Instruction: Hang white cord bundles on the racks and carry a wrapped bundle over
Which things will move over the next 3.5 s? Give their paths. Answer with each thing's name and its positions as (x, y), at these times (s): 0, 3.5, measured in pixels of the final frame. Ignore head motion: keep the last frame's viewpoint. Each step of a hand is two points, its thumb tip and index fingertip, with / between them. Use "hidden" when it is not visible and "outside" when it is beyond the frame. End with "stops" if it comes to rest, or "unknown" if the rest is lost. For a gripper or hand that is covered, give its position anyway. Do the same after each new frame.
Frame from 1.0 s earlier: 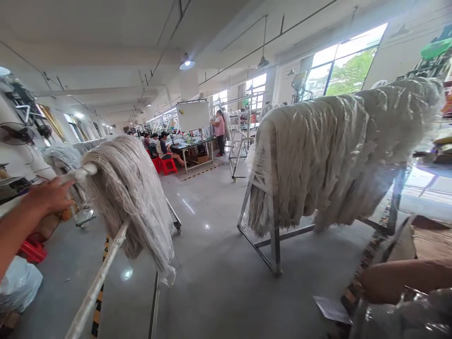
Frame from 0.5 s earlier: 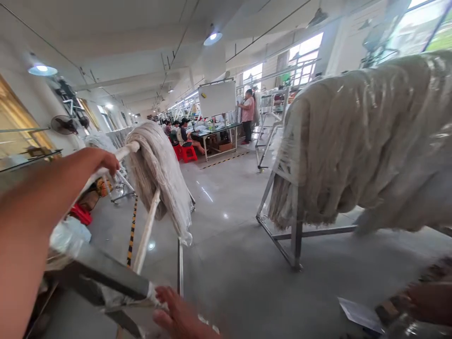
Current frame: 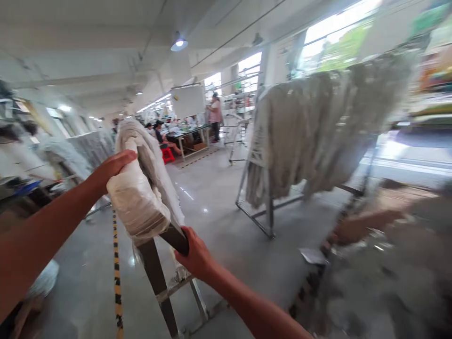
wheeled metal rack with padded rails: (133, 174) (229, 145)
right hand: (178, 253)/(178, 230) outside

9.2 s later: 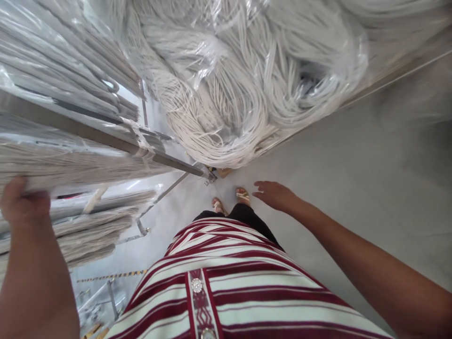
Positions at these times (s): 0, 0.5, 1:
right hand: (253, 192)/(253, 189) (130, 176)/(132, 164) outside

